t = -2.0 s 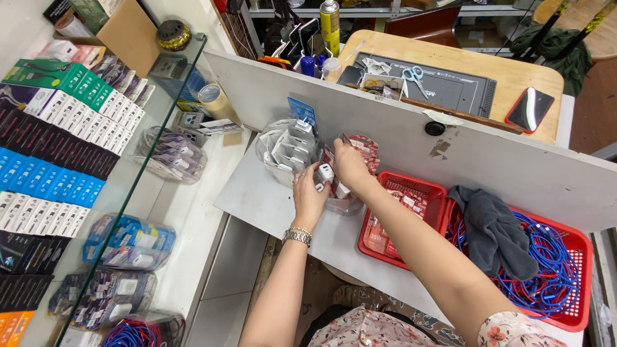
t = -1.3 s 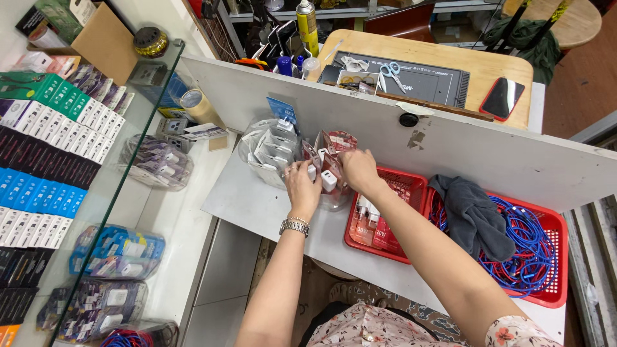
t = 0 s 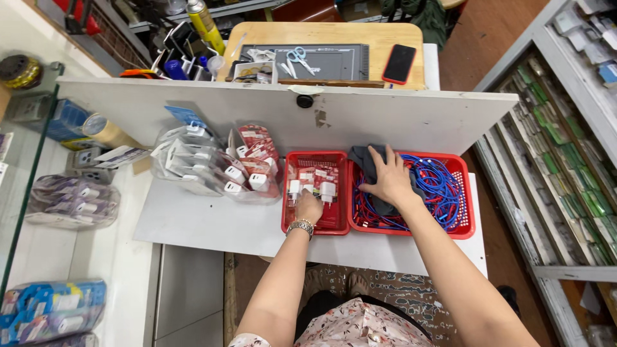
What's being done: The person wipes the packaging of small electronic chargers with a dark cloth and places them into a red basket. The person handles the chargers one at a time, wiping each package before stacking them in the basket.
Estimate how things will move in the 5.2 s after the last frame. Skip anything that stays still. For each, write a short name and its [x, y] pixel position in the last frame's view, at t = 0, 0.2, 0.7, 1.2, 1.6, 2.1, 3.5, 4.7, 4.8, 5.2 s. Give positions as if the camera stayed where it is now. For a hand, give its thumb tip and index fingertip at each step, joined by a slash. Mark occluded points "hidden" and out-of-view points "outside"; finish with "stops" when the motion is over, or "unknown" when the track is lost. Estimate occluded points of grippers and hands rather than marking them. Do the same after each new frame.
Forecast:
dark grey cloth: [376, 175] [370, 176] [321, 181] [339, 172] [323, 186] [331, 184] [323, 155] [353, 173] [354, 180] [365, 178]
red 20W charger package: [326, 193] [325, 192] [304, 185] [304, 169] [289, 169] [299, 188] [313, 183] [301, 180] [302, 182] [288, 164]
left hand: [318, 199]/[307, 194] [317, 202]/[314, 197] [309, 184]/[312, 169] [303, 188]/[303, 171] [293, 186]/[296, 172] [297, 179]/[295, 168] [316, 192]/[314, 166] [300, 174]/[295, 169] [302, 175]/[295, 167] [259, 169]/[252, 156]
right hand: [365, 186]/[371, 145] [377, 179]/[370, 151] [312, 176]/[322, 145] [330, 164]/[338, 147] [316, 190]/[323, 150] [324, 183]/[328, 162] [331, 148]/[315, 157] [350, 193]/[370, 155] [334, 181]/[349, 152] [291, 147]/[290, 140]

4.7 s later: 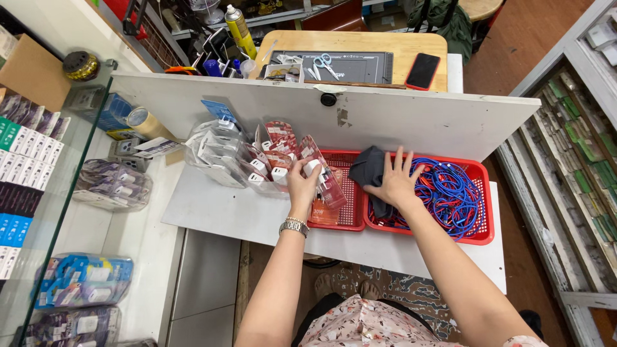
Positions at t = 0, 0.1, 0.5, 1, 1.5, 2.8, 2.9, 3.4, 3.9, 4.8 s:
dark grey cloth: [370, 173] [371, 179] [381, 178] [381, 178] [381, 178] [364, 177] [364, 178] [349, 168] [334, 172] [342, 163]
red 20W charger package: [320, 173] [322, 175] [314, 157] [276, 141] [275, 173] [276, 182] stops
orange charger package: hidden hidden [320, 199] [320, 199] [320, 199] [325, 194] [325, 196] [323, 172] [315, 167] [319, 173]
left hand: [320, 166]/[315, 161] [322, 166]/[315, 158] [283, 157]/[278, 145] [244, 171]/[248, 162] [240, 159]/[246, 150] [314, 187]/[314, 173] [314, 191]/[314, 184] [314, 176]/[322, 154] [313, 162]/[317, 154] [328, 183]/[325, 162]
right hand: [366, 189]/[388, 154] [352, 175]/[367, 148] [314, 139]/[313, 133] [270, 127]/[268, 115] [264, 163]/[267, 152] [358, 185]/[369, 147] [364, 187]/[372, 150] [348, 152]/[355, 137] [327, 169]/[341, 136] [337, 153]/[348, 133]

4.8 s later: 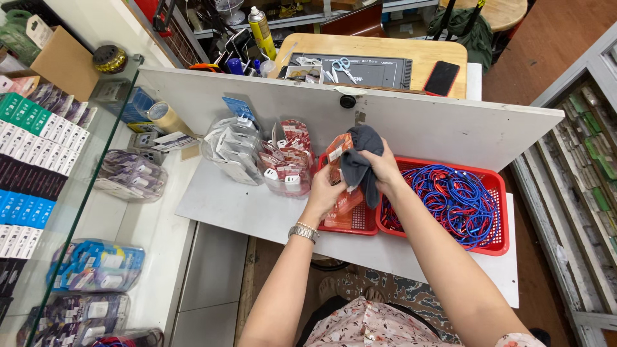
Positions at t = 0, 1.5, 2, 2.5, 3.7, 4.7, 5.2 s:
dark grey cloth: [361, 162] [341, 173] [383, 156] [413, 175] stops
orange charger package: [342, 169] [310, 163] [326, 175] [341, 177] [287, 102] [281, 134] [279, 131]
left hand: [351, 178]/[348, 158] [309, 157]/[307, 149] [322, 166]/[320, 156] [342, 184]/[336, 169] [276, 131]/[272, 119] [269, 133]/[261, 130] [263, 129]/[258, 132]
right hand: [360, 151]/[371, 131] [335, 184]/[340, 150] [379, 160]/[391, 132] [360, 160]/[361, 146] [296, 85]/[298, 79] [286, 123]/[281, 117] [279, 127]/[281, 125]

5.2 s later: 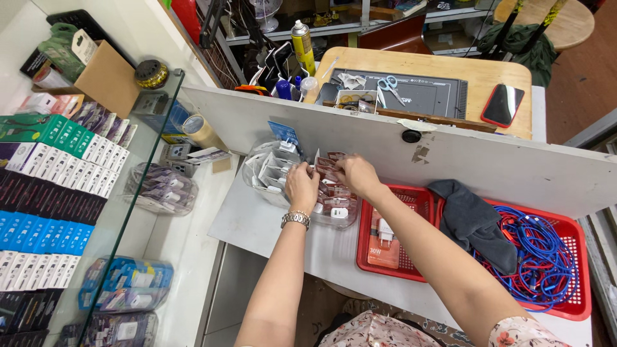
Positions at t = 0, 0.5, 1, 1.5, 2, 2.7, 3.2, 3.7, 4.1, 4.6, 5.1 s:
dark grey cloth: [472, 222] [472, 222] [445, 217] [421, 210] [407, 200] [396, 213] [387, 206] [394, 205] [396, 193] [405, 188] [400, 233]
orange 30W charger package: [385, 237] [385, 237] [381, 229] [402, 210] [391, 200] [363, 186] [364, 183] [375, 183] [388, 213] [386, 199] [378, 191]
left hand: [316, 169]/[310, 172] [372, 183]/[370, 180] [397, 236]/[384, 217] [413, 218]/[404, 196] [410, 201]/[399, 195] [387, 187]/[378, 178] [374, 194]/[388, 186] [385, 202]/[394, 194] [401, 217]/[406, 212] [423, 212]/[388, 189] [400, 189]/[375, 168]
right hand: [335, 170]/[337, 167] [375, 176]/[373, 173] [454, 224]/[483, 191] [438, 202]/[447, 184] [427, 205]/[419, 192] [417, 232]/[427, 202] [406, 235]/[417, 196] [413, 231]/[423, 194] [405, 206]/[419, 174] [430, 193]/[416, 185] [414, 234]/[405, 219]

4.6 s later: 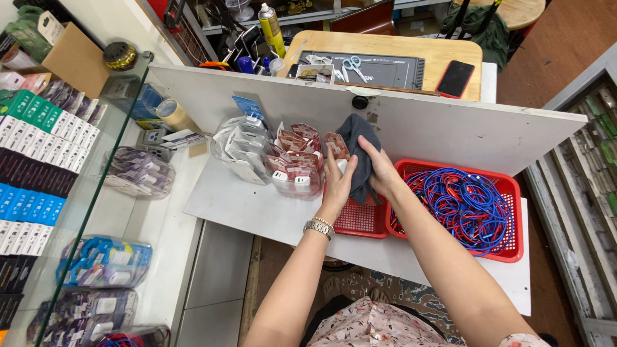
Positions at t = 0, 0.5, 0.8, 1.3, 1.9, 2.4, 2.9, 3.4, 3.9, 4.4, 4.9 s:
dark grey cloth: [360, 152] [361, 196] [354, 204] stops
orange 30W charger package: [339, 160] [328, 151] [341, 141] [317, 104] [279, 118] [278, 119] [278, 112] [288, 98] [296, 92] [293, 103] [284, 102]
left hand: [357, 159]/[331, 145] [331, 137]/[314, 123] [349, 147]/[329, 125] [294, 136]/[288, 119] [285, 153]/[284, 138] [278, 146]/[272, 128] [266, 139]/[262, 123] [281, 140]/[276, 138] [278, 131]/[284, 131] [250, 130]/[259, 129] [259, 146]/[257, 138]
right hand: [360, 141]/[354, 138] [355, 183]/[352, 174] [366, 137]/[358, 139] [340, 89]/[338, 84] [290, 111]/[289, 104] [287, 111]/[288, 109] [290, 101]/[289, 96] [301, 91]/[303, 86] [317, 81]/[318, 73] [315, 89]/[315, 86] [304, 91]/[306, 86]

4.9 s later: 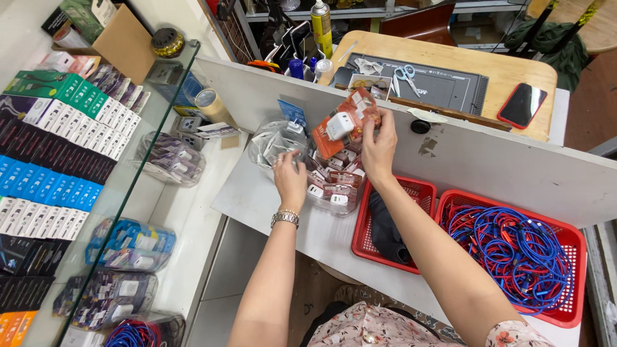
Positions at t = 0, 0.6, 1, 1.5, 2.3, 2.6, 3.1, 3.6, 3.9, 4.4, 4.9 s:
orange 30W charger package: [342, 124] [344, 127] [323, 163] [325, 173] [340, 153] [331, 178] [321, 193] [321, 197] [326, 176] [313, 176] [329, 187]
left hand: [301, 162]/[300, 153] [311, 172]/[308, 155] [314, 177]/[306, 176] [309, 177]/[306, 175] [309, 187]/[308, 182] [295, 180]/[299, 177] [306, 186]/[306, 180] [308, 191]/[300, 174] [312, 186]/[302, 173] [328, 191]/[309, 159] [306, 192]/[293, 177]
right hand: [369, 116]/[371, 110] [370, 113]/[371, 103] [336, 147]/[334, 138] [337, 161]/[339, 152] [363, 134]/[365, 125] [349, 159]/[349, 150] [333, 183]/[329, 171] [332, 188]/[332, 178] [341, 166]/[338, 156] [332, 166]/[330, 124] [336, 179]/[340, 160]

